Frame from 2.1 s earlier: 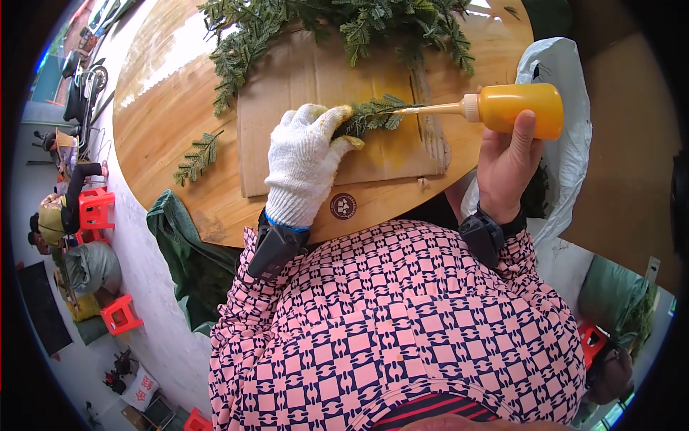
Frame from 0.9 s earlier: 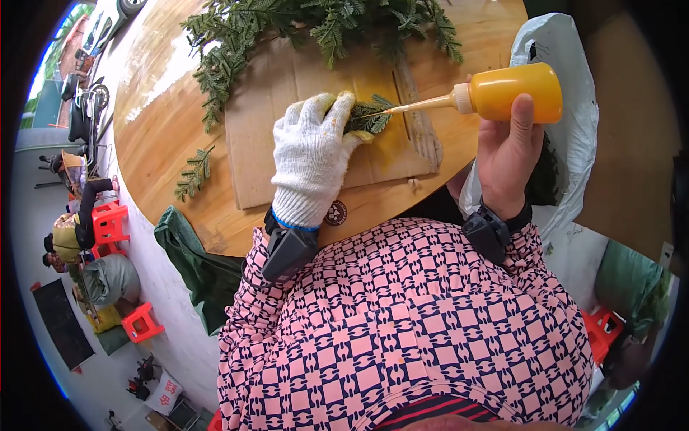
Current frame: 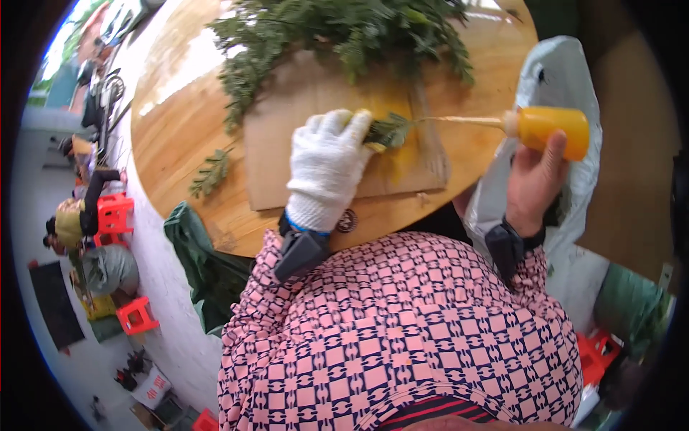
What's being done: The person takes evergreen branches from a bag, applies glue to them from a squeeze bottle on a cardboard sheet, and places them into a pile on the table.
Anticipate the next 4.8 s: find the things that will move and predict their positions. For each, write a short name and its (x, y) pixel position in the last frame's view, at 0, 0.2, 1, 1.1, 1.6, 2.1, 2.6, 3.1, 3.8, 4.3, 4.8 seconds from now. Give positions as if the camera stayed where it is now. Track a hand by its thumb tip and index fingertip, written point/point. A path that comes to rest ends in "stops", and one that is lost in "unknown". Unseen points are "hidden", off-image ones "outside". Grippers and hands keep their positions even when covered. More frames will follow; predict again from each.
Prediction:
yellow squeeze bottle: (550, 131) (560, 139) (538, 133) (536, 132) (542, 137) (551, 133) (542, 130) (537, 122) (515, 121) (522, 126) (540, 142)
evergreen sprig: (384, 131) (346, 141) (279, 151) (271, 153) (234, 161) stops
evergreen sprig: hidden hidden (242, 84) (234, 82) (173, 82) (366, 143) (377, 149) (386, 139) (392, 140) stops
left hand: (372, 147)/(370, 115) (333, 159)/(330, 130) (248, 96)/(233, 95) (234, 93)/(222, 92) (161, 102)/(156, 97) (325, 146)/(329, 125) (331, 158)/(333, 127) (363, 158)/(359, 123) (373, 155)/(365, 124) (377, 153)/(369, 130) (371, 150)/(364, 130)
right hand: (564, 137)/(556, 119) (573, 145)/(563, 122) (553, 138)/(535, 115) (553, 136)/(534, 114) (557, 142)/(536, 120) (569, 141)/(548, 113) (564, 137)/(540, 109) (559, 130)/(537, 101) (535, 129)/(524, 100) (534, 134)/(531, 106) (551, 149)/(549, 123)

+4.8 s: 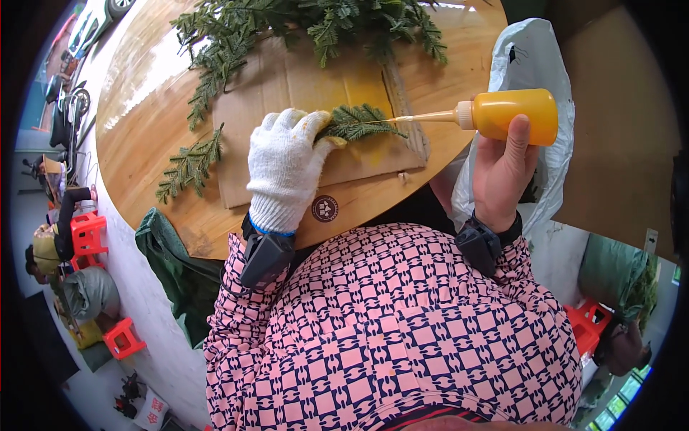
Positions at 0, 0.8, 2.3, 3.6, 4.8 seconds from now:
yellow squeeze bottle: (514, 116) (518, 139) (500, 118) (506, 106) (461, 85)
evergreen sprig: (358, 123) (347, 128) (155, 152) stops
evergreen sprig: hidden hidden (174, 90) (331, 125) (346, 127)
left hand: (334, 138)/(325, 118) (320, 144)/(315, 123) (140, 113)/(137, 102) (310, 152)/(298, 119) (316, 151)/(309, 128)
right hand: (527, 122)/(521, 97) (529, 144)/(517, 122) (517, 124)/(495, 102) (527, 110)/(501, 87) (478, 87)/(464, 67)

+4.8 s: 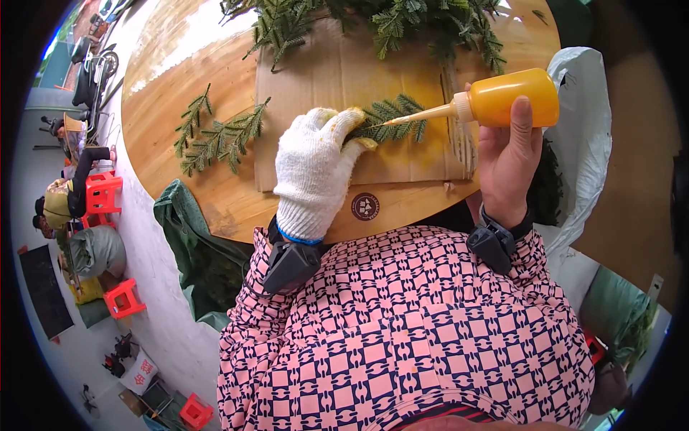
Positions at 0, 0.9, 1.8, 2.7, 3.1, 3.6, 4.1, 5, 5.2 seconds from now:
yellow squeeze bottle: (511, 99) (549, 123) (565, 136) (526, 128) (513, 126) (512, 123) (508, 121) (538, 131) (548, 131)
evergreen sprig: (390, 120) (384, 122) (372, 121) (212, 132) stops
evergreen sprig: hidden hidden hidden hidden outside outside outside (366, 105) (366, 105)
left hand: (360, 139)/(357, 115) (357, 144)/(352, 120) (345, 143)/(341, 121) (266, 50)/(257, 40) (300, 2)/outside (285, 3)/outside outside (296, 120)/(318, 97) (315, 136)/(326, 111)
right hand: (528, 104)/(515, 81) (564, 130)/(553, 106) (579, 146)/(568, 122) (547, 140)/(527, 110) (539, 138)/(515, 110) (536, 131)/(511, 106) (531, 131)/(505, 107) (561, 142)/(539, 112) (569, 142)/(547, 112)

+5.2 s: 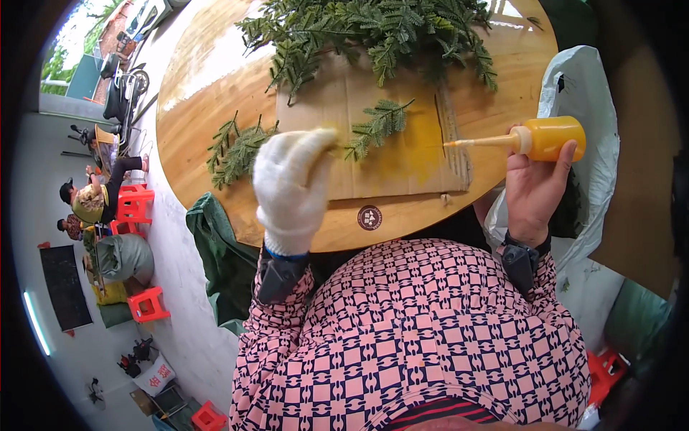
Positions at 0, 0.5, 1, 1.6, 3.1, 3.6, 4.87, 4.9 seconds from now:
yellow squeeze bottle: (552, 139) (550, 130) (548, 130) (533, 132) (499, 133) (501, 127) stops
evergreen sprig: (378, 127) (383, 117) (363, 118) (410, 144) (419, 132) (425, 119) stops
left hand: (334, 154)/(341, 132) (367, 137)/(366, 110) (371, 142)/(364, 104) (374, 156)/(392, 127) (410, 144)/(401, 122) (411, 136)/(404, 124) (422, 145)/(412, 121) (423, 145)/(413, 119)
right hand: (573, 147)/(551, 121) (570, 138)/(549, 113) (569, 135)/(549, 113) (569, 139)/(535, 116) (524, 134)/(492, 118) (523, 132)/(486, 112) (518, 126)/(485, 115) (518, 125)/(483, 115)

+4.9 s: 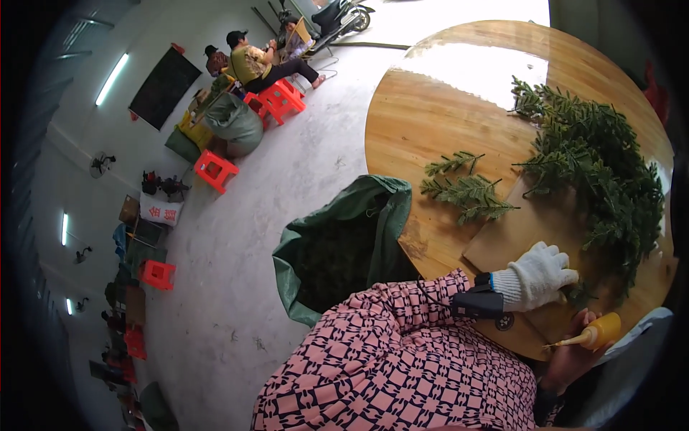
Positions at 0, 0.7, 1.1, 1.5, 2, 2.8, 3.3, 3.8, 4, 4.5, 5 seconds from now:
yellow squeeze bottle: (603, 330) (604, 330) (603, 335) (600, 332) (600, 329) (601, 329) (599, 334) (601, 316) (595, 304) (591, 299) (598, 306)
evergreen sprig: (579, 292) (578, 294) (580, 300) (575, 293) (577, 292) (561, 282) (568, 283) (569, 282) (567, 279) stops
left hand: (562, 304)/(572, 283) (559, 302)/(571, 283) (560, 307)/(572, 286) (556, 303)/(575, 282) (555, 303)/(576, 277) (545, 287)/(567, 255) (545, 279)/(564, 265) (556, 275)/(563, 262) (557, 270)/(559, 261) (555, 265)/(562, 252) (542, 281)/(559, 260)
right hand: (610, 339)/(601, 315) (609, 335)/(601, 311) (612, 342)/(603, 318) (612, 345)/(601, 317) (612, 343)/(602, 316) (614, 343)/(605, 314) (612, 347)/(600, 317) (616, 329)/(601, 299) (612, 316)/(596, 290) (607, 312)/(597, 287) (612, 322)/(606, 295)

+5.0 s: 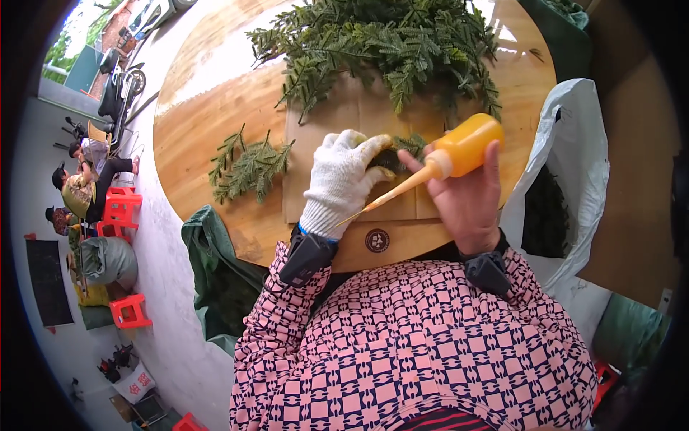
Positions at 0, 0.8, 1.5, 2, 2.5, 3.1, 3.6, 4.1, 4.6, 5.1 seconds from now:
yellow squeeze bottle: (467, 145) (508, 141) (516, 141) (522, 141) (539, 141) (539, 146) (527, 141) (549, 142) (564, 156) (521, 152)
right hand: (501, 145)/(466, 129) (522, 149)/(517, 123) unknown

